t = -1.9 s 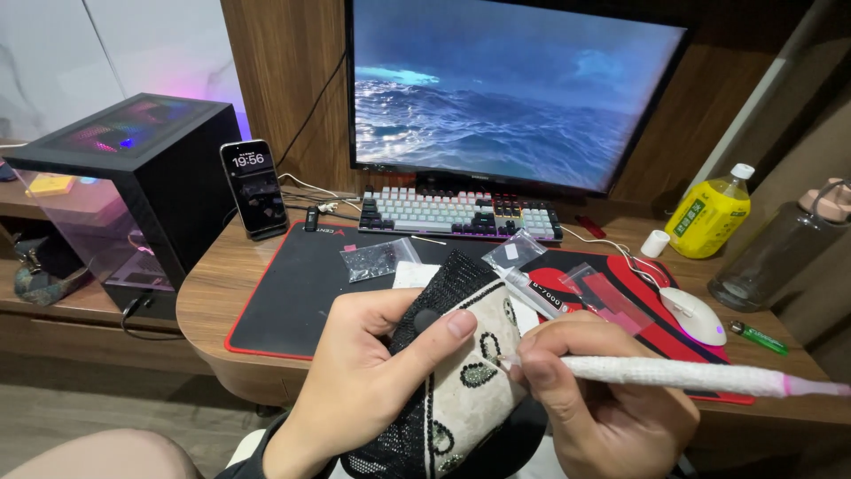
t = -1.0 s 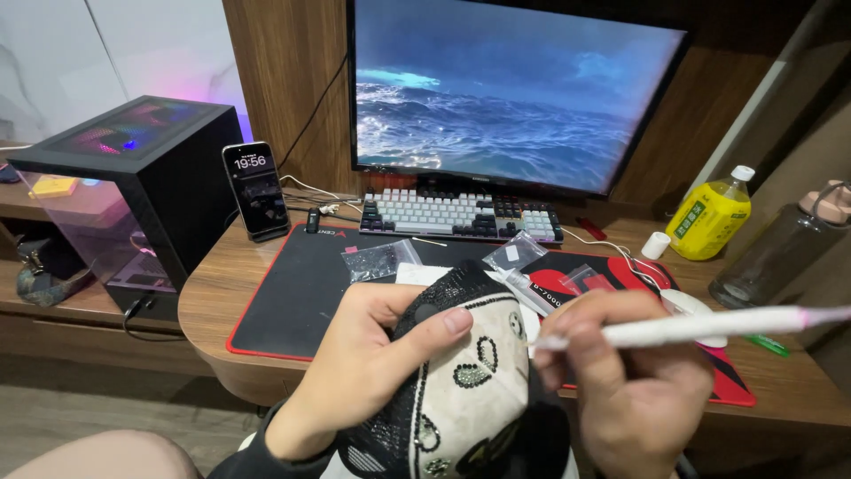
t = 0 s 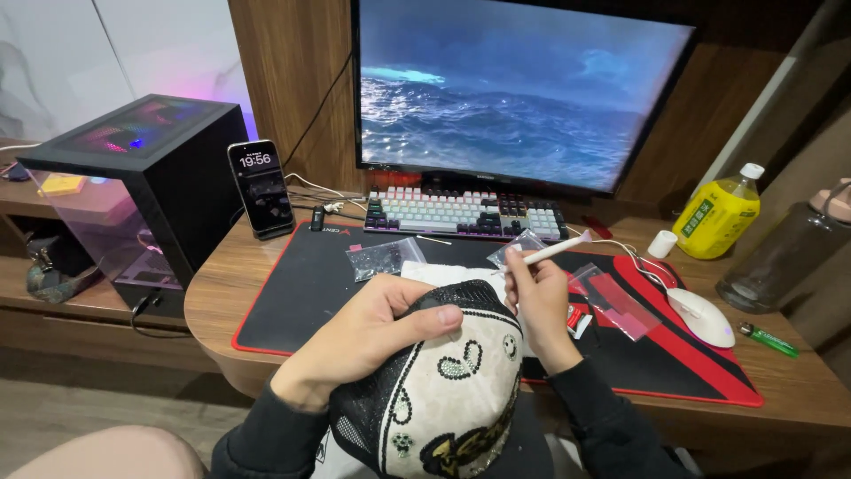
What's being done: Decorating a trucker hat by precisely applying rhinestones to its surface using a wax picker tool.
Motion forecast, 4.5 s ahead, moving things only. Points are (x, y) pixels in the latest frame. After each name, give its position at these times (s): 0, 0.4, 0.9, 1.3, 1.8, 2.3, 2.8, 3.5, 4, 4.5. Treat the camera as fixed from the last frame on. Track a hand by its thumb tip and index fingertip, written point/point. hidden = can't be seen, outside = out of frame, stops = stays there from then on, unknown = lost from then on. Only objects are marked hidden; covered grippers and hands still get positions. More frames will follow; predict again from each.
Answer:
black and cream trucker hat: (432, 383) (425, 383) (290, 337) (292, 341) (291, 342) (292, 344) (313, 351) (421, 386) (416, 386) (413, 384)
white wax picker pen with pink end: (548, 253) (529, 266) (482, 263) (468, 265) (464, 264) (463, 264) (485, 259) (587, 311) (620, 348) (619, 355)
left hand: (460, 313)/(434, 346) (463, 320)/(453, 346) (276, 306)/(272, 329) (282, 305)/(290, 323) (282, 306)/(294, 319) (293, 305)/(307, 323) (329, 311)/(343, 326) (443, 308)/(396, 337) (451, 316)/(411, 353) (451, 312)/(407, 349)
right hand: (509, 251)/(506, 266) (489, 266)/(488, 272) (453, 271)/(451, 280) (445, 279)/(444, 285) (443, 280)/(444, 292) (441, 281)/(443, 292) (461, 263)/(460, 270) (509, 323)/(497, 337) (509, 336)/(505, 357) (506, 344)/(502, 359)

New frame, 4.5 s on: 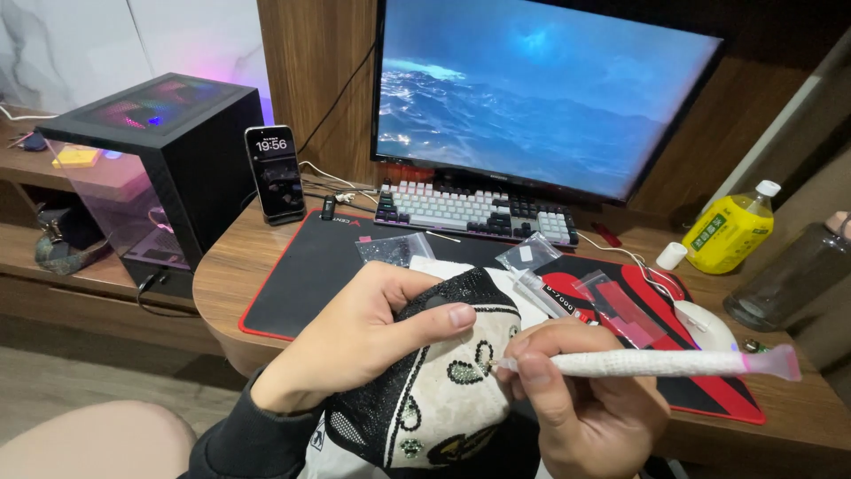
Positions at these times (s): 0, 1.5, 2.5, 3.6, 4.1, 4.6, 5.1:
black and cream trucker hat: (432, 379) (432, 380) (431, 382) (247, 287) (259, 289) (271, 292) (274, 293)
white wax picker pen with pink end: (645, 363) (645, 370) (652, 323) (476, 265) (479, 265) stops
left hand: (473, 310)/(427, 344) (474, 313)/(432, 346) (470, 310)/(433, 347) (175, 210)/(181, 244) (202, 210)/(212, 243) (223, 214)/(240, 237) (229, 214)/(245, 242)
right hand: (530, 345)/(523, 360) (524, 353)/(522, 367) (572, 328)/(553, 341) (450, 274)/(451, 283) (458, 272)/(456, 283) stops

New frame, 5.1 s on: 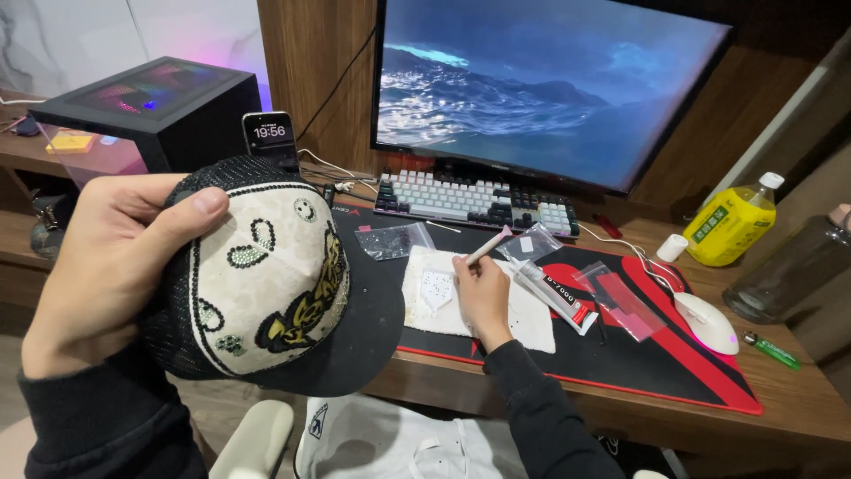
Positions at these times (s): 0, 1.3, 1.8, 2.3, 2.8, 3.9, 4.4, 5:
black and cream trucker hat: (269, 279) (275, 282) (267, 281) (272, 281) (271, 283) (479, 348) (490, 362) (491, 358)
white wax picker pen with pink end: (481, 251) (469, 254) (465, 246) (454, 249) (454, 250) (681, 279) (736, 352) (726, 362)
left hand: (222, 198)/(239, 227) (232, 199)/(252, 225) (222, 201)/(240, 228) (226, 203)/(247, 227) (226, 202)/(243, 228) (484, 287)/(443, 329) (499, 314)/(446, 354) (497, 309)/(449, 350)
right hand: (458, 258)/(456, 271) (443, 261)/(440, 265) (440, 256)/(437, 265) (429, 261)/(431, 270) (427, 262)/(430, 270) (615, 280)/(593, 297) (616, 348)/(597, 348) (594, 351)/(585, 342)

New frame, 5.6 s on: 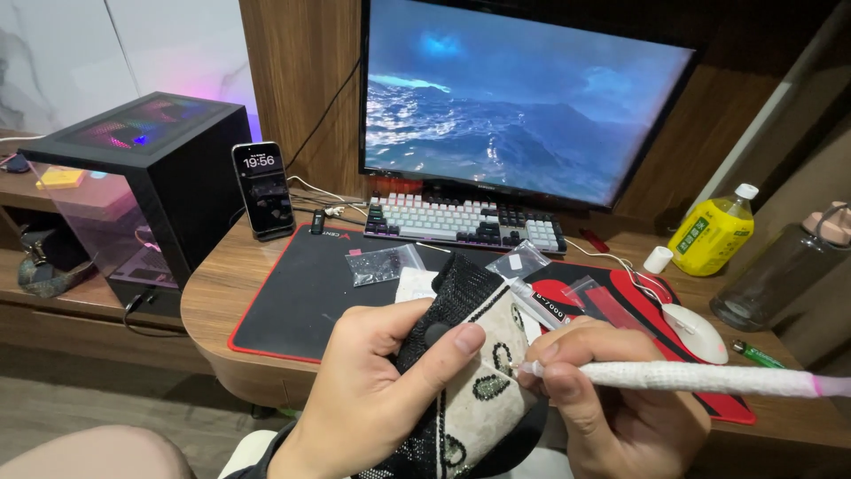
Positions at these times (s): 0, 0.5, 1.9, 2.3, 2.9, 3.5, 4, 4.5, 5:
black and cream trucker hat: (468, 379) (466, 378) hidden (192, 292) (198, 293) (366, 327) (489, 385) stops
white wax picker pen with pink end: (685, 378) (687, 372) (464, 268) (457, 268) (453, 268) (550, 251) (706, 365) (724, 388) (710, 398)
right hand: (556, 367)/(556, 360) (568, 359)/(562, 360) (435, 281)/(439, 287) (430, 285)/(433, 294) (427, 287)/(431, 298) (513, 257)/(513, 265) (581, 352)/(578, 365) (592, 364)/(587, 368) (576, 367)/(575, 370)

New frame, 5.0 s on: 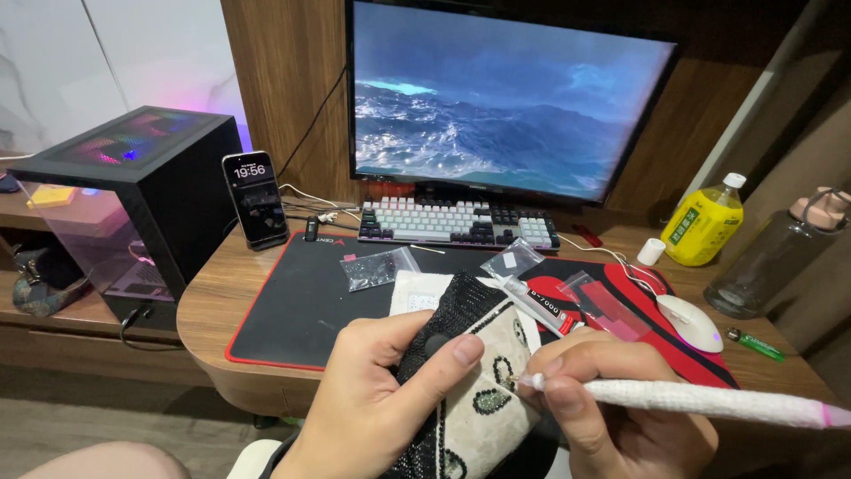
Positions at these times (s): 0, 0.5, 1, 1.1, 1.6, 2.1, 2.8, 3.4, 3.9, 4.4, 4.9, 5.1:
white wax picker pen with pink end: (685, 399) (683, 402) (682, 401) (684, 400) (688, 390) (682, 395) (675, 413) (674, 413) (673, 410) (677, 386) (652, 336) (643, 330)
left hand: (475, 342)/(422, 384) (473, 341)/(411, 384) (473, 340)/(414, 383) (472, 339)/(415, 382) (470, 334)/(428, 380) (469, 332)/(433, 377) (467, 330)/(423, 377) (468, 332)/(418, 377) (469, 334)/(419, 378) (466, 328)/(425, 373) (462, 315)/(422, 365) (462, 316)/(432, 367)
right hand: (553, 373)/(554, 375) (547, 373)/(550, 377) (541, 374)/(545, 376) (542, 372)/(545, 376) (556, 367)/(555, 376) (545, 371)/(547, 372) (538, 371)/(538, 376) (537, 372)/(539, 376) (540, 373)/(545, 374) (554, 366)/(553, 366) (544, 337)/(543, 349) (544, 334)/(543, 346)

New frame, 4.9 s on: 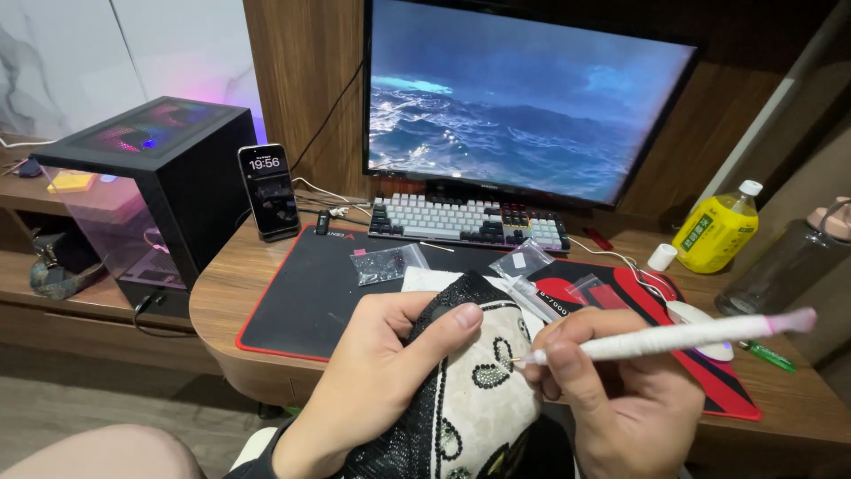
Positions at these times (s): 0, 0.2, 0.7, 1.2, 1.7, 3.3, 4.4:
black and cream trucker hat: (465, 382) (465, 382) (466, 383) (476, 391) (474, 386) (274, 289) hidden
white wax picker pen with pink end: (668, 339) (658, 333) (671, 347) (687, 378) (650, 311) (621, 262) (468, 261)
left hand: (476, 311)/(435, 359) (476, 312)/(444, 361) (476, 316)/(441, 363) (487, 339)/(435, 381) (493, 330)/(452, 368) (179, 214)/(203, 213) unknown
right hand: (558, 336)/(556, 348) (558, 333)/(556, 346) (559, 344)/(558, 354) (574, 375)/(571, 370) (598, 327)/(577, 332) (561, 256)/(562, 245) (448, 277)/(451, 283)

